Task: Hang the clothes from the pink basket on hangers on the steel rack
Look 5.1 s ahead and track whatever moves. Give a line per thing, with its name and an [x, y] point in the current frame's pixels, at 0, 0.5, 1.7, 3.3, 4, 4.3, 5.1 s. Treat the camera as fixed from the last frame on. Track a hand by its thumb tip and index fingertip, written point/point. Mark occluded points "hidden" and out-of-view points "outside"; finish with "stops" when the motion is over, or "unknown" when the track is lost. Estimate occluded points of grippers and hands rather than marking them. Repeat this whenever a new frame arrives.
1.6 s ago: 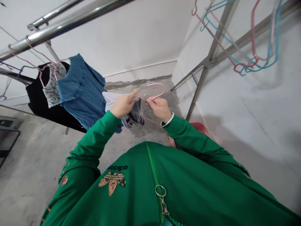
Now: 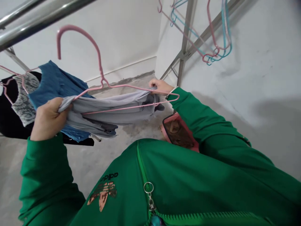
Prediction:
light grey shirt: [113, 112] [120, 106] [129, 111] [126, 116] [125, 113] [125, 111] [131, 117]
pink wire hanger: [113, 97] [114, 95] [133, 101] [136, 107] [140, 99] [144, 94] [148, 102]
left hand: [68, 107]/[66, 112] [73, 101]/[74, 104] [89, 96]/[95, 88] [77, 84]/[81, 90] [80, 81]/[74, 85] [83, 90]/[80, 89] [93, 100]/[98, 102]

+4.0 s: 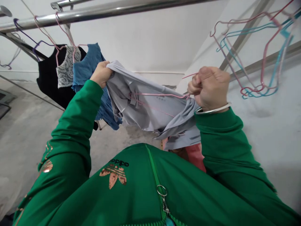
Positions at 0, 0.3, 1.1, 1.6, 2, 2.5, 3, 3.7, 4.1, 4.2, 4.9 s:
light grey shirt: [150, 108] [152, 106] [157, 113] [145, 110] [153, 129] [164, 122] [157, 118] [162, 126] [162, 126] [156, 130] [156, 137]
pink wire hanger: [174, 100] [178, 97] [182, 105] [172, 120] [176, 116] [188, 108] [176, 108] [180, 114] [181, 121] [175, 130] [166, 147]
left hand: [123, 66]/[116, 68] [121, 75]/[119, 72] [127, 86]/[128, 90] [135, 67]/[139, 61] [135, 94]/[134, 92] [132, 101]/[130, 102] [142, 85]/[141, 88] [131, 126]/[130, 122] [128, 110]/[130, 112] [142, 124]/[148, 126] [149, 131]/[153, 131]
right hand: [200, 68]/[198, 83] [208, 66]/[200, 82] [208, 90]/[203, 101] [203, 104]/[200, 119] [214, 98]/[202, 109] [242, 90]/[225, 105] [198, 97]/[190, 106] [216, 101]/[201, 110] [212, 118]/[205, 129] [203, 133]/[200, 140] [189, 161]/[191, 167]

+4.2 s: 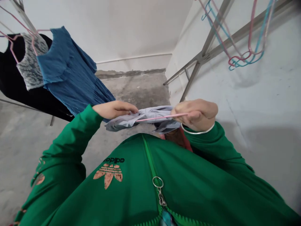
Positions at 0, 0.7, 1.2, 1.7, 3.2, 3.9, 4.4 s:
light grey shirt: [143, 119] [148, 126] [142, 124] [136, 123] [143, 112] [145, 116] [139, 116]
pink wire hanger: [162, 117] [155, 136] [155, 129] [150, 121] [160, 104] [164, 102] [167, 101]
left hand: [130, 116]/[137, 117] [142, 120]/[146, 120] [126, 116]/[117, 123] [119, 124]/[118, 125] [115, 85]/[118, 87] [115, 104]/[112, 94] [98, 98]/[99, 100]
right hand: [189, 115]/[188, 121] [177, 147]/[182, 150] [181, 132]/[183, 140] [172, 117]/[176, 126] [178, 88]/[176, 100] [195, 79]/[187, 96] [208, 73]/[198, 94]

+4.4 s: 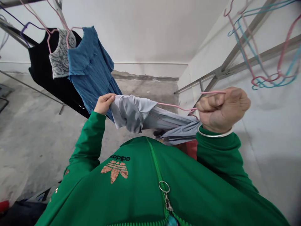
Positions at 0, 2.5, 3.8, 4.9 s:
light grey shirt: [153, 119] [159, 109] [172, 126] [165, 100]
pink wire hanger: [186, 109] [190, 102] [189, 113] [171, 76]
left hand: [114, 95]/[114, 97] [135, 76]/[133, 76] [157, 114]/[155, 109] [160, 76]/[153, 79]
right hand: [240, 88]/[221, 108] [231, 78]/[215, 91] [238, 99]/[212, 105] [206, 86]/[204, 98]

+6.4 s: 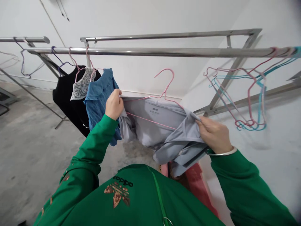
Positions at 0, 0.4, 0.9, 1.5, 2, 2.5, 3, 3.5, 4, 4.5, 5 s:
light grey shirt: [158, 131] [154, 126] [156, 125] [171, 129] [169, 131] [169, 135] [172, 135] [157, 134] [136, 119] [112, 107] [111, 106]
pink wire hanger: [162, 105] [164, 105] [167, 102] [181, 109] [192, 115] [194, 117] [189, 116] [167, 114] [110, 70] stops
left hand: [119, 101]/[123, 96] [110, 96]/[115, 96] [111, 94]/[111, 95] [126, 107]/[126, 102] [122, 97]/[121, 100] [130, 101]/[129, 104] [137, 109]/[137, 106] [139, 100]/[137, 101] [113, 108]/[115, 103] [103, 135]/[107, 134] [107, 137]/[110, 137]
right hand: [197, 122]/[193, 119] [204, 120]/[201, 118] [205, 119]/[204, 120] [216, 127]/[212, 123] [226, 135]/[221, 131] [228, 141]/[223, 138] [225, 139]/[219, 137] [192, 145]/[187, 145] [137, 113]/[137, 115] [108, 97]/[112, 101] [106, 96]/[108, 101]

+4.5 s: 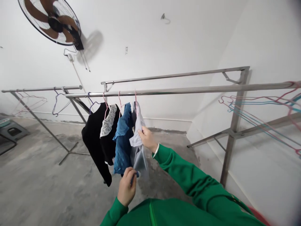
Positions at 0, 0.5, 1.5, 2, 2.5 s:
light grey shirt: [138, 138] [135, 139] [133, 129] [132, 130] [132, 131]
left hand: [135, 175]/[139, 174] [138, 177]/[141, 178] [145, 164]/[149, 160] unknown
right hand: [138, 130]/[142, 134] [134, 129]/[136, 133] [186, 216]/[185, 214] unknown

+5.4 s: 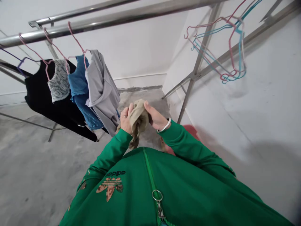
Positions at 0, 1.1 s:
khaki garment: [138, 119] [145, 117]
left hand: [140, 114]/[141, 106] [132, 106]/[133, 105]
right hand: [143, 102]/[133, 108] [170, 103]/[163, 98]

